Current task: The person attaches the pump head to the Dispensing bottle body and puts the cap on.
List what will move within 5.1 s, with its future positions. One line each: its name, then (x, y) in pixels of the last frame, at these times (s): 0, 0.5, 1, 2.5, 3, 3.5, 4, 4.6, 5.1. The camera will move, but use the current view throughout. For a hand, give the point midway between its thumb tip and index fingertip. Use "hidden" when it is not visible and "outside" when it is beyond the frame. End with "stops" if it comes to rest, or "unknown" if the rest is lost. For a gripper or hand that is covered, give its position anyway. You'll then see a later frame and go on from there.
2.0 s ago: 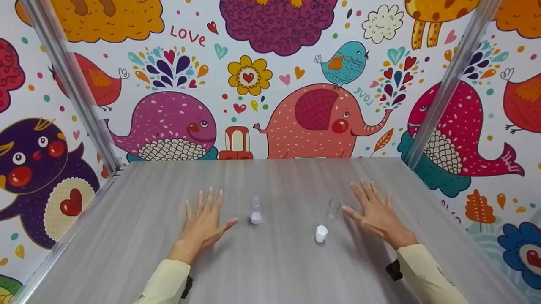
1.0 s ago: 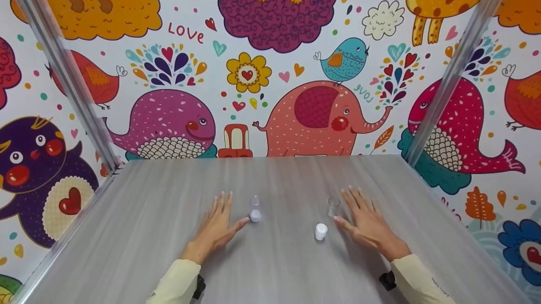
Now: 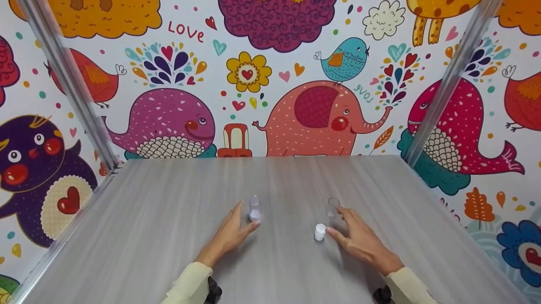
white pump head: (320, 232) (320, 232) (320, 232) (320, 232) (319, 233) (319, 232) (319, 228) (319, 224) (313, 223)
left hand: (249, 215) (252, 214) (257, 213) stops
right hand: (330, 222) (322, 227) (318, 232) (315, 239) (316, 238) (315, 239) (316, 236) (318, 229) (312, 229)

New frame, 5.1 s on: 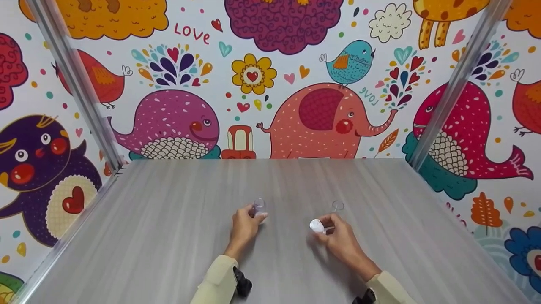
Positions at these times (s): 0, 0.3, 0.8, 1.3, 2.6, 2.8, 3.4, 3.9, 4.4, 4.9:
white pump head: (317, 226) (315, 224) (313, 222) (310, 218) (298, 203) (296, 201) (287, 200) (284, 196) (280, 197) (273, 194)
right hand: (316, 233) (313, 231) (310, 227) (307, 223) (296, 208) (294, 206) (286, 204) (281, 201) (278, 199) (272, 197)

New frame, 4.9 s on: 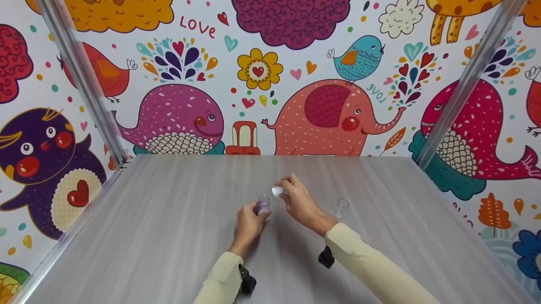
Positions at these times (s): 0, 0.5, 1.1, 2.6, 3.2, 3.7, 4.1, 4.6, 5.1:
white pump head: (278, 192) (268, 192) (265, 194) hidden (264, 191) stops
right hand: (277, 194) (269, 194) (266, 199) (260, 201) (261, 193) stops

